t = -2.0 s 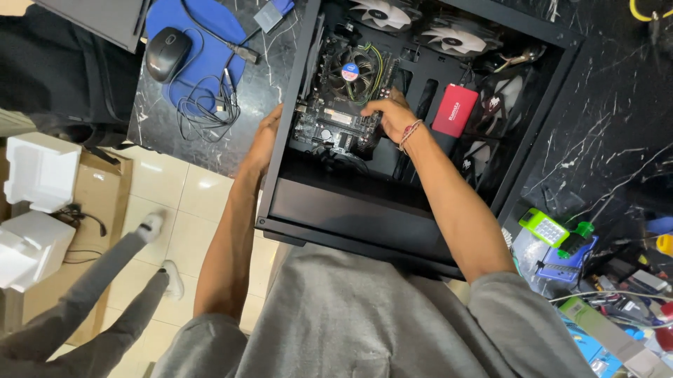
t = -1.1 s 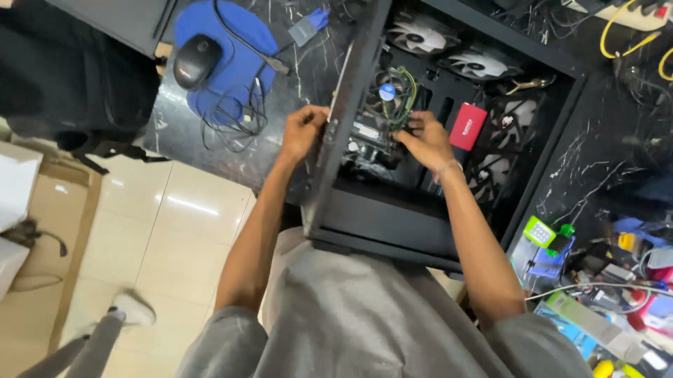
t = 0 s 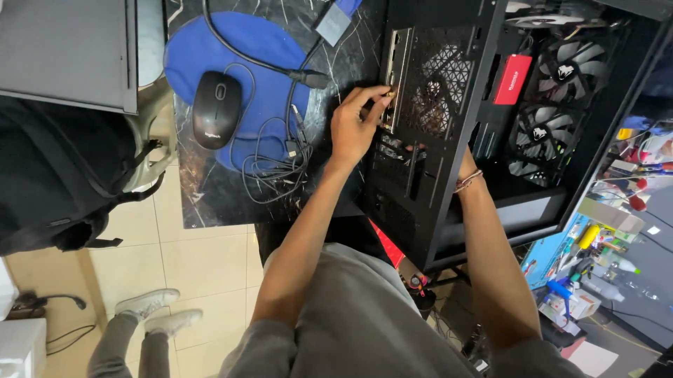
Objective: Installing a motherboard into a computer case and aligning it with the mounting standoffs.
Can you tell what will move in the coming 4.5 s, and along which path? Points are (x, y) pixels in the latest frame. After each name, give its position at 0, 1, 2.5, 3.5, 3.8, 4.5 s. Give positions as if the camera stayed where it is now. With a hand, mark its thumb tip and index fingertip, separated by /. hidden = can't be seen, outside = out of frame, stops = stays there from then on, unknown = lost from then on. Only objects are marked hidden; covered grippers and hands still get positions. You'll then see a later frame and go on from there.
motherboard with CPU cooler fan: hidden (457, 104) (451, 101) (447, 102) (448, 101) (419, 103)
left hand: (385, 98)/(387, 87) (397, 106)/(398, 96) (391, 110)/(390, 97) (395, 118)/(387, 93) (399, 118)/(389, 92) (415, 114)/(392, 94)
right hand: (429, 112)/(418, 116) (485, 97)/(483, 88) (458, 84)/(460, 66) (452, 81)/(452, 68) (451, 84)/(452, 72) (453, 127)/(449, 99)

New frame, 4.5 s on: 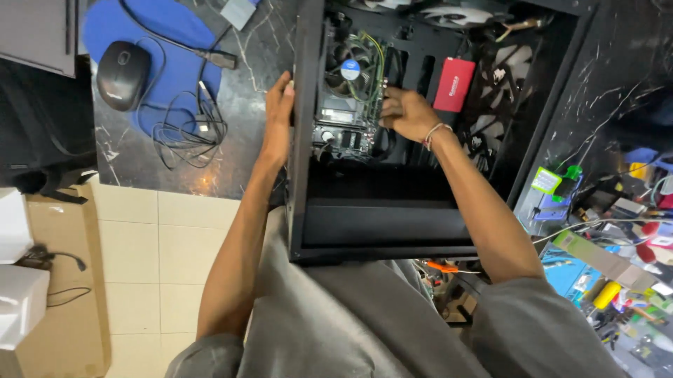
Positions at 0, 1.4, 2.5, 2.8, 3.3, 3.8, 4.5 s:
left hand: (288, 87)/(287, 74) (290, 86)/(299, 86) (314, 49)/(302, 26) (328, 47)/(323, 27) stops
right hand: (380, 123)/(379, 96) (382, 117)/(376, 102) (361, 82)/(387, 68) (365, 75)/(382, 62) stops

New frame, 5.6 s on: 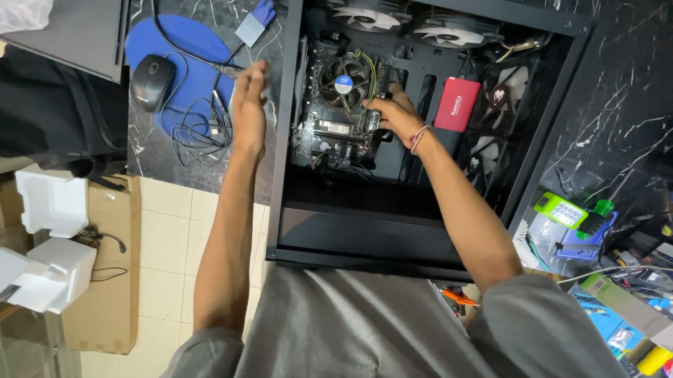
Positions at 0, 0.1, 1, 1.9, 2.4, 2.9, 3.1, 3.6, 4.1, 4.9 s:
motherboard with CPU cooler fan: (341, 107) (340, 107) (342, 106) (340, 108) (342, 110) (343, 112) (343, 111) (348, 104) (362, 110) (377, 113)
left hand: (257, 73)/(268, 63) (275, 83)/(275, 81) (283, 89)/(298, 97) (285, 87)/(290, 102) (287, 93)/(292, 102) (288, 88)/(299, 97) (285, 87)/(297, 97) (293, 87)/(298, 93) (290, 91)/(300, 99) (358, 151)/(362, 151)
right hand: (362, 102)/(388, 84) (372, 103)/(386, 89) (368, 109)/(378, 98) (368, 113)/(376, 96) (373, 115)/(378, 96) (373, 107)/(379, 100) (375, 104)/(382, 99) (367, 91)/(374, 84) (380, 101)/(387, 90) (401, 108)/(403, 96)

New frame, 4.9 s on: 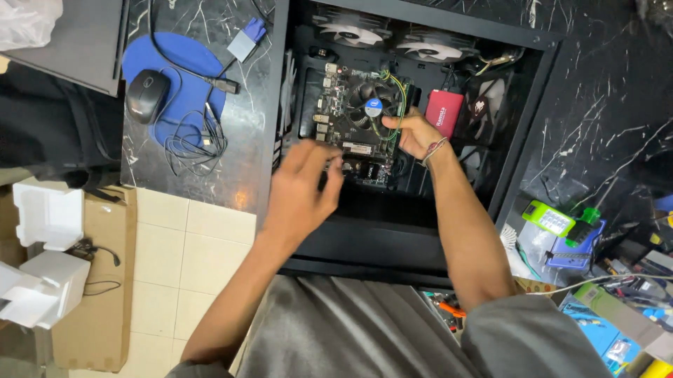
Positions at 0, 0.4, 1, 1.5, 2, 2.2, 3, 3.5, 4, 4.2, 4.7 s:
motherboard with CPU cooler fan: (363, 126) (356, 125) (359, 127) (358, 127) (359, 127) (367, 129) (366, 131) (364, 129) (359, 130) (361, 128) (337, 117)
left hand: (334, 160)/(339, 160) (305, 170)/(288, 151) (274, 180)/(272, 164) (276, 175)/(272, 166) (296, 162)/(288, 161) (297, 141)/(301, 122) (295, 145)/(296, 94) (285, 156)/(305, 98) (306, 153)/(313, 127) (332, 157)/(325, 157) (325, 159)/(313, 142)
right hand: (385, 121)/(388, 109) (386, 118)/(395, 109) (388, 116)/(395, 106) (384, 118)/(391, 107) (383, 120)/(390, 109) (387, 126)/(396, 112) (380, 123)/(412, 105) (381, 122)/(413, 104) (391, 122)/(397, 111) (389, 119)/(397, 109) (357, 112)/(365, 101)

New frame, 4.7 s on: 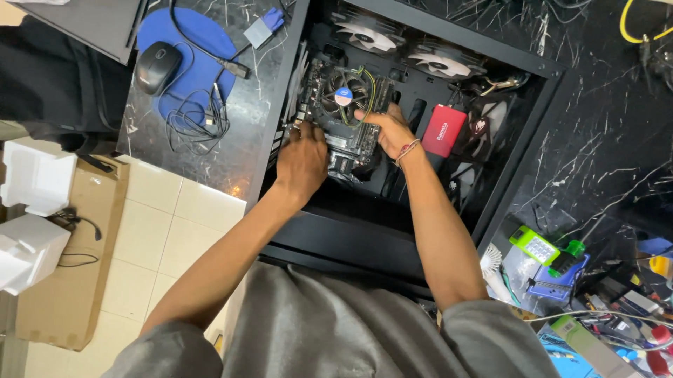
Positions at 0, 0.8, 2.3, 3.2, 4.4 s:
motherboard with CPU cooler fan: (341, 116) (338, 114) (338, 107) (360, 116) (343, 118)
left hand: (323, 154)/(314, 136) (349, 190)/(326, 171) (339, 184)/(344, 157) (291, 182)/(310, 177) (340, 128)/(364, 94)
right hand: (361, 114)/(370, 105) (357, 104)/(366, 94) (370, 104)/(378, 101) (382, 116)/(378, 111) (367, 113)/(364, 108)

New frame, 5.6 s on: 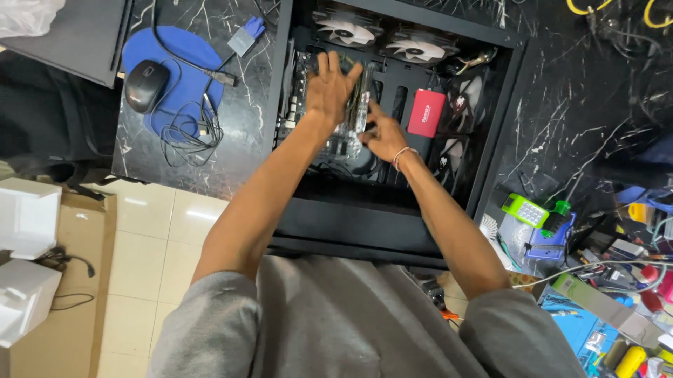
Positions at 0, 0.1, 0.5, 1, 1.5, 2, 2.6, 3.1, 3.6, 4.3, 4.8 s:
motherboard with CPU cooler fan: (330, 107) (329, 106) (328, 110) (321, 111) (323, 113) (322, 112) (322, 114) (323, 113) (322, 113) (325, 107) (311, 109)
left hand: (325, 106)/(351, 67) (333, 113)/(351, 62) (329, 109)/(351, 72) (341, 102)/(351, 65) (332, 111)/(351, 68) (328, 118)/(348, 64) (341, 125)/(350, 63) (353, 124)/(350, 65) (352, 111)/(350, 61) (364, 104)/(351, 62) (228, 103)/(235, 105)
right hand: (360, 139)/(370, 99) (360, 135)/(370, 95) (355, 138)/(360, 110) (357, 138)/(357, 125) (349, 136)/(354, 126) (360, 130)/(354, 123) (360, 119)/(357, 116) (362, 120)/(357, 117) (365, 121)/(354, 120) (370, 107)/(367, 111) (294, 135)/(294, 133)

